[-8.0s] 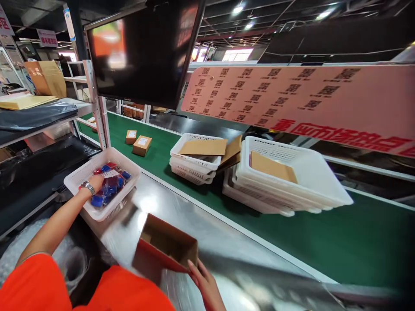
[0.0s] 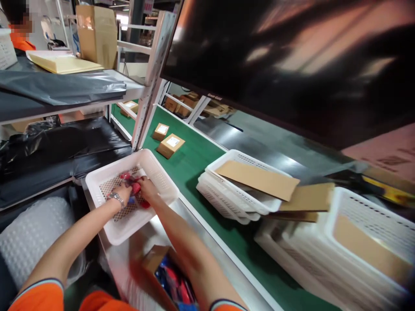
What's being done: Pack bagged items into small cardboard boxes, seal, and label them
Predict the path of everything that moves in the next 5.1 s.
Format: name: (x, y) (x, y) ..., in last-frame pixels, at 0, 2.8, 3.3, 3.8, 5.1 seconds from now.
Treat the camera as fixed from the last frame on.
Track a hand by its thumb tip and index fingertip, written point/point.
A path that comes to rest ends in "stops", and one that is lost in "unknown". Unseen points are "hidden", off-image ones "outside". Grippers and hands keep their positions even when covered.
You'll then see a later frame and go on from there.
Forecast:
small brown cardboard box: (167, 278) (172, 282) (177, 291) (174, 285) (175, 289)
bunch of mostly red bagged items: (135, 189) (167, 288) (175, 289) (183, 301) (183, 301)
right hand: (139, 190)/(135, 185) (170, 290)/(172, 288) outside/(179, 305) (211, 307)/(215, 299) (212, 310)/(210, 299)

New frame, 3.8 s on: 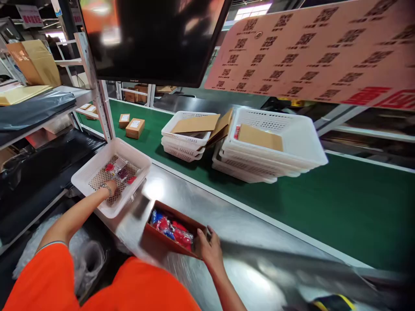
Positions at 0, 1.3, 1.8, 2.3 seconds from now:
bunch of dark red bagged items: (119, 172) (120, 172) (114, 170) (190, 239)
left hand: (113, 193)/(114, 188) (127, 174)/(125, 169) (110, 174)/(112, 171) (181, 242)/(183, 232)
right hand: (199, 228)/(205, 224) (200, 229)/(202, 226) (199, 226)/(197, 223) (199, 228)/(194, 224)

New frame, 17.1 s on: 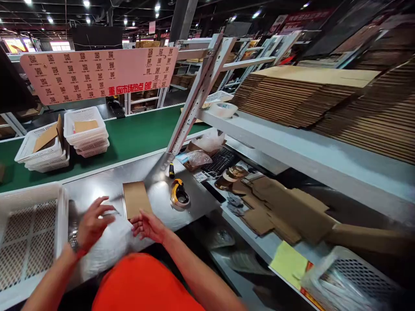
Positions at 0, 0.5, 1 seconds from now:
white shipping label: hidden (163, 212) (181, 212)
left hand: (107, 218)/(112, 221) (168, 221)/(164, 226) unknown
right hand: (136, 211)/(133, 223) (169, 217)/(165, 223) (200, 225)/(188, 228)

